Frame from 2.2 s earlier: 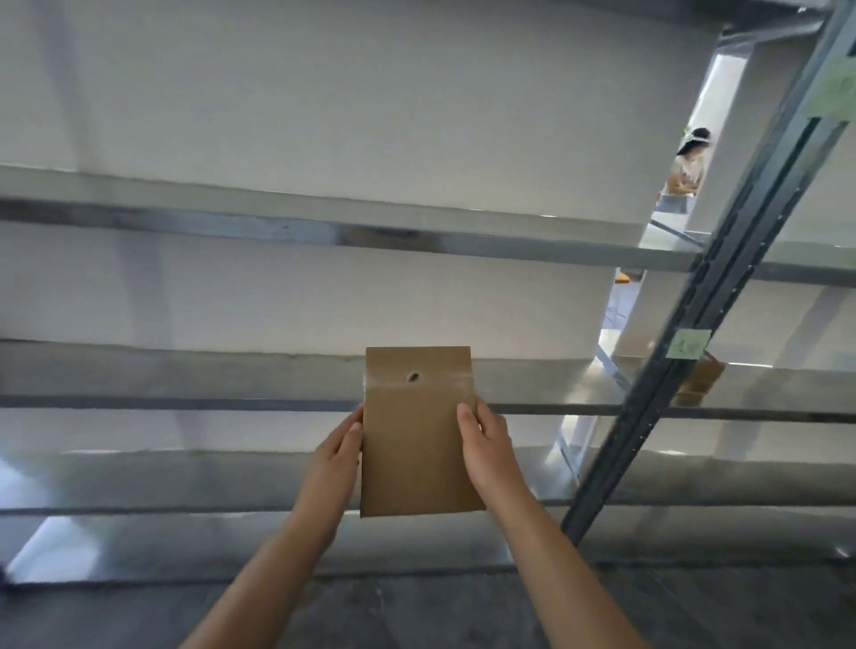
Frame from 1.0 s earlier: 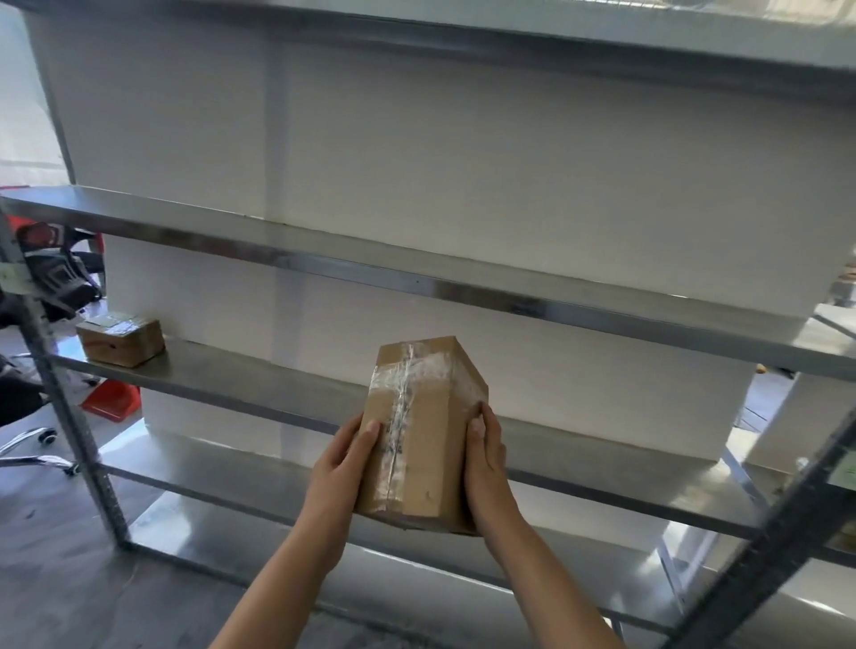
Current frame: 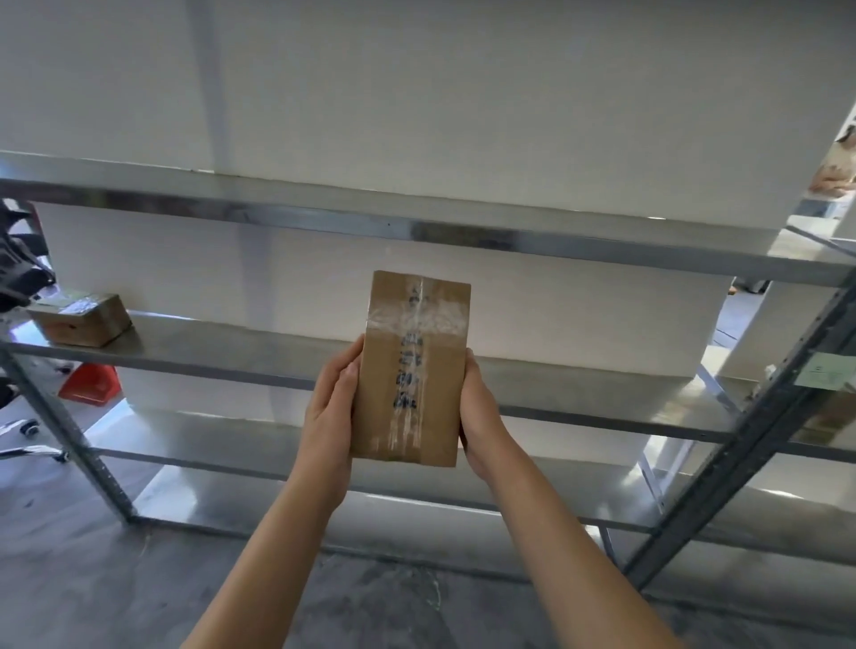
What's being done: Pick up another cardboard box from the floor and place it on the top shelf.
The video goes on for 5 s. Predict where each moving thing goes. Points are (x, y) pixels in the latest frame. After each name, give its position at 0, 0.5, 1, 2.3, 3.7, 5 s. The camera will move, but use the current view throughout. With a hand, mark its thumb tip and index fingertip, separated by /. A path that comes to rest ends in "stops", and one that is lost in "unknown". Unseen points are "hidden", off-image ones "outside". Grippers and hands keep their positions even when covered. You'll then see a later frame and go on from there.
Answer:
cardboard box with green note and shipping label: (412, 369) (429, 391) (417, 382) (414, 353) (404, 361) (420, 341)
left hand: (356, 361)/(369, 339) (372, 363)/(388, 352) (363, 358)/(382, 359) (355, 347)/(363, 360) (334, 358)/(358, 372) (357, 362)/(396, 371)
right hand: (461, 352)/(425, 358) (482, 344)/(460, 358) (471, 338)/(450, 345) (475, 341)/(457, 356) (459, 339)/(450, 311) (473, 346)/(460, 324)

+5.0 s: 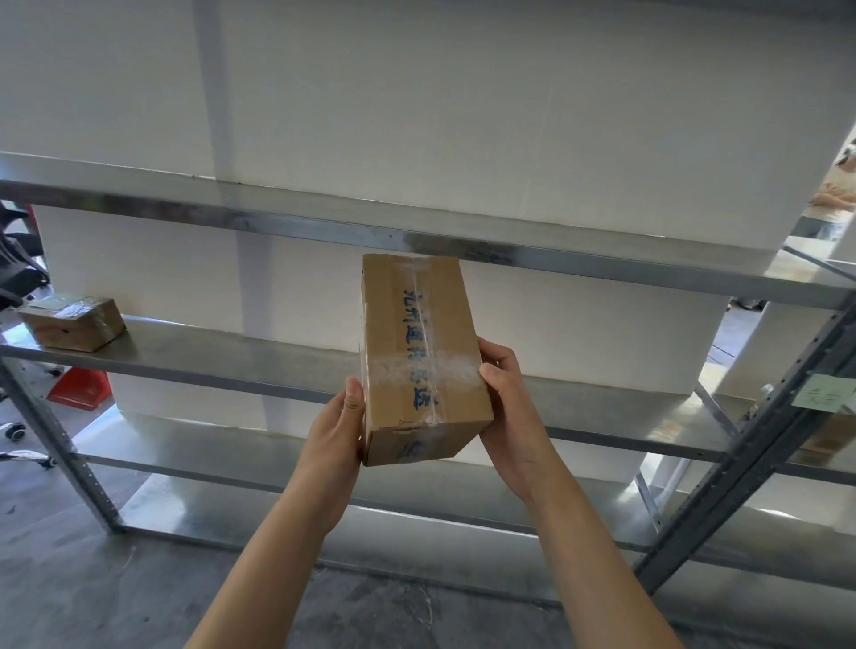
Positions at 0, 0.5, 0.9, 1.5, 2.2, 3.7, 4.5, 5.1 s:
cardboard box with green note and shipping label: (421, 359) (417, 350) (418, 356) (417, 357) (430, 381) (334, 323) outside outside
left hand: (358, 380)/(396, 388) (383, 382)/(377, 377) (403, 385)/(362, 363) (345, 395)/(356, 367) (395, 436)/(333, 336) (296, 409)/(219, 312) (25, 350)/outside outside
right hand: (476, 366)/(462, 342) (477, 344)/(478, 305) (457, 376)/(487, 322) (487, 372)/(485, 329) (540, 337)/(488, 352) (449, 273)/(410, 272) (58, 205)/(73, 178) outside

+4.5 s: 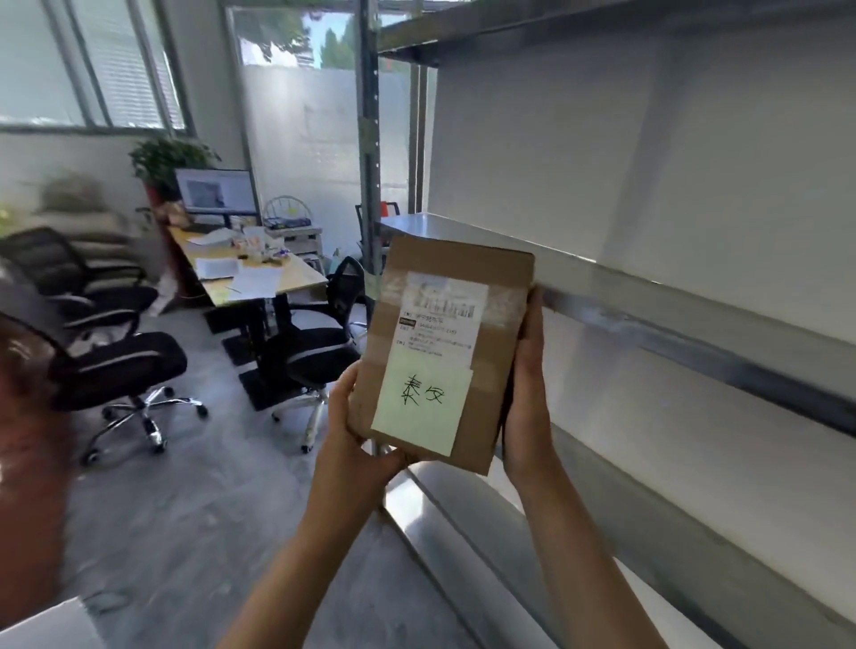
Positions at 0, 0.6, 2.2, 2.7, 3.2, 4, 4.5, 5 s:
cardboard box with green note and shipping label: (441, 353) (352, 300) (317, 220) (323, 215) (329, 210) (315, 204) (320, 217) (322, 201)
left hand: (437, 455)/(377, 367) (285, 310)/(300, 319) (274, 224)/(296, 226) unknown
right hand: (524, 331)/(532, 292) (401, 279)/(396, 283) unknown

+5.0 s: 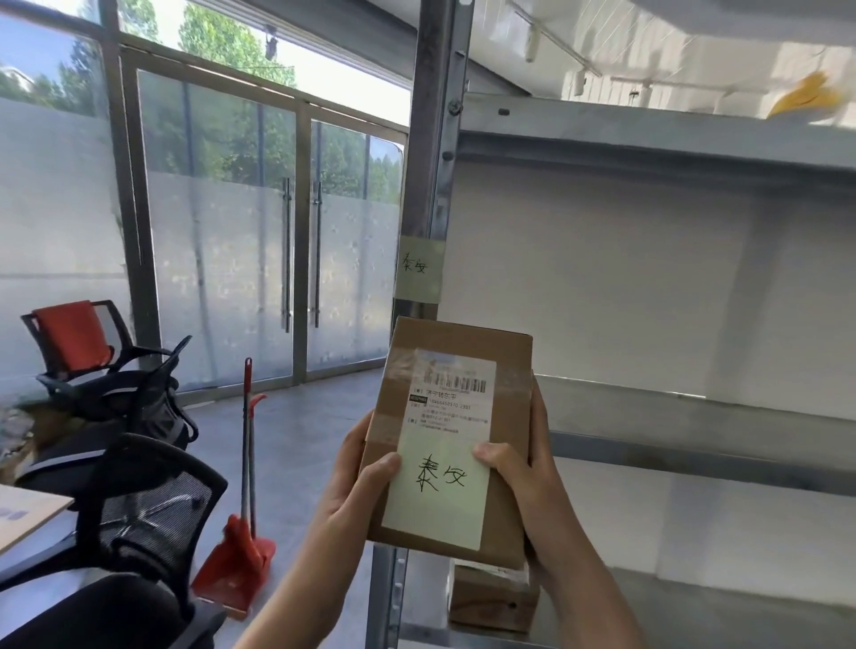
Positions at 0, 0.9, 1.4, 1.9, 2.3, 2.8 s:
cardboard box with green note and shipping label: (449, 443) (592, 349) (577, 351) (559, 373) (573, 374) (564, 377)
left hand: (399, 464)/(393, 415) (563, 352)/(546, 332) (544, 340)/(553, 345) (504, 338)/(509, 338) (557, 331)/(564, 310) (534, 345)/(552, 341)
right hand: (473, 445)/(511, 369) (613, 343)/(630, 300) (598, 330)/(591, 313) (584, 341)/(563, 343) (599, 336)/(559, 349) (588, 338)/(553, 353)

